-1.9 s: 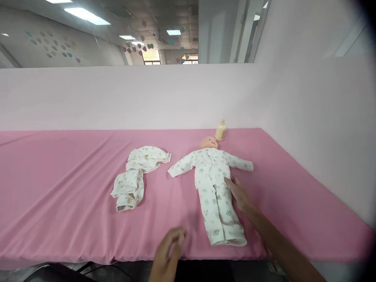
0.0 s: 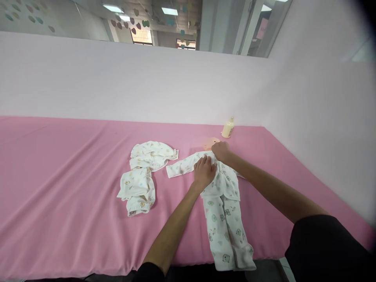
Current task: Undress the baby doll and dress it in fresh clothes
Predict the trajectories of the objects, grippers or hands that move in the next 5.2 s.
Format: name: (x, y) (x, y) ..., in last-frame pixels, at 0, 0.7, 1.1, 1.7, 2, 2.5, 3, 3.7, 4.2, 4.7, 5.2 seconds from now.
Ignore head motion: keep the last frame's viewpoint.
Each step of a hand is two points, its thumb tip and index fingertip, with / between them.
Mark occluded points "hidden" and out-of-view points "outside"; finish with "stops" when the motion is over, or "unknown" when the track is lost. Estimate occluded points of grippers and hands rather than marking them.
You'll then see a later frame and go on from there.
baby doll: (219, 177) (224, 172) (228, 175) stops
left hand: (214, 164)/(211, 158) (212, 154)/(215, 154) (212, 152)/(211, 154) (213, 156)/(214, 153) (217, 159)/(215, 162) (218, 158)/(217, 163) (214, 159)/(212, 161) (217, 167)/(218, 167) (219, 170)/(221, 171) (221, 170)/(217, 173) (223, 169)/(215, 170)
right hand: (216, 154)/(213, 154) (218, 154)/(219, 154) (220, 154)/(223, 154) (220, 160)/(219, 160) (222, 158)/(222, 160) (223, 156)/(224, 158) (224, 171)/(229, 172) (224, 172)/(221, 172) (224, 168)/(228, 173) (229, 171)/(231, 175) (228, 168)/(231, 173)

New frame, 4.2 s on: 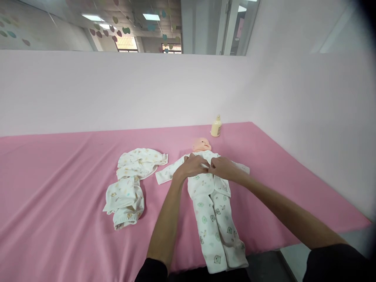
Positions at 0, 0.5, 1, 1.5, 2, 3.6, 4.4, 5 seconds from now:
baby doll: (208, 178) (208, 178) (208, 178) (208, 178) (208, 178) (207, 169) (206, 167) (206, 164)
white baby shirt with green print: (207, 176) (207, 176) (207, 175) (198, 176) (226, 169) (182, 178) (178, 179) (176, 180)
left hand: (207, 170)/(209, 171) (207, 170)/(203, 174) (209, 169)/(202, 171) (196, 164)/(200, 165) (172, 164)/(172, 162) (168, 157)/(168, 162) unknown
right hand: (211, 168)/(215, 172) (215, 170)/(217, 174) (214, 168)/(218, 173) (226, 161)/(225, 164) (245, 161)/(244, 163) (191, 159)/(186, 150) (176, 159)/(175, 153) (170, 161)/(168, 153)

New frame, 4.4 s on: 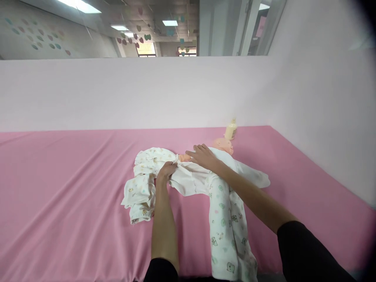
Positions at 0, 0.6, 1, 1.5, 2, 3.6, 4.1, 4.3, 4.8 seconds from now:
baby doll: (224, 171) (224, 168) (229, 171) (250, 179) (244, 177) (243, 170) stops
white baby shirt with green print: (191, 180) (188, 180) (245, 175) (245, 174) (247, 167) hidden (250, 178) (250, 180) (253, 182)
right hand: (190, 160)/(188, 154) (184, 162)/(182, 154) (263, 166)/(261, 171) (265, 170)/(267, 173) (287, 148)/(289, 155) unknown

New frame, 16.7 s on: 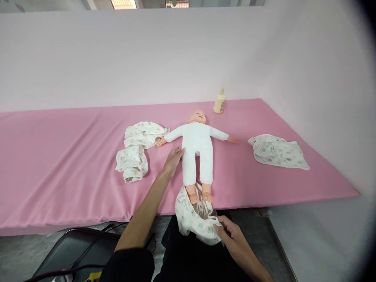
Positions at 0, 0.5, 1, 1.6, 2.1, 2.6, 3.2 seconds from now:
white baby pants with green print: (197, 219) (198, 218) (196, 229) (193, 221) (202, 215) (207, 212) (237, 224)
left hand: (184, 148)/(181, 147) (186, 195)/(187, 189) (175, 229)/(181, 216) (162, 211)/(161, 208) (168, 202)/(165, 206) (208, 228)/(209, 216) (226, 245)/(229, 238)
right hand: (216, 225)/(209, 224) (216, 219)/(209, 217) (226, 226)/(226, 233) (228, 224)/(234, 217) (232, 200)/(230, 196) (211, 236)/(213, 200) (260, 191)/(259, 176)

